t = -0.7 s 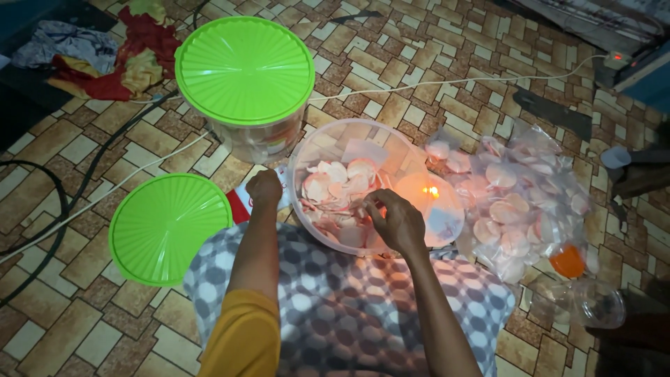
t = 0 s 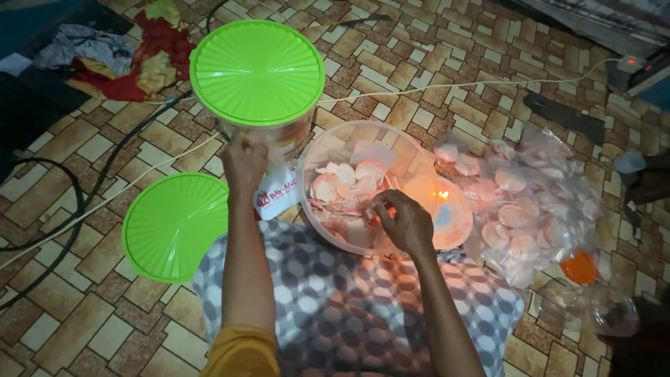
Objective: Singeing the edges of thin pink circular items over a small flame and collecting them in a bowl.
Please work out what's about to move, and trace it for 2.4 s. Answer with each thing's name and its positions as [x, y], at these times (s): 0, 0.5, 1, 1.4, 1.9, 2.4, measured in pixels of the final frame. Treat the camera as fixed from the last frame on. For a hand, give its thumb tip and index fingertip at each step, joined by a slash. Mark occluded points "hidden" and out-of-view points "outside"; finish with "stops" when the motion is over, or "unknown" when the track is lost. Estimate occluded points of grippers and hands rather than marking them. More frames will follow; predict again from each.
small clear plastic bag: [272, 171] [370, 194] [364, 199] [370, 184] [371, 204] [371, 198]
left hand: [262, 147]/[255, 152] [361, 174]/[356, 155] [359, 174]/[347, 172] [347, 170]/[336, 166] [362, 201]/[373, 177] [346, 180]/[347, 174]
right hand: [375, 205]/[378, 203] [367, 214]/[397, 175] [388, 212]/[380, 180] [397, 180]/[397, 181] [377, 202]/[370, 195] [398, 181]/[392, 182]

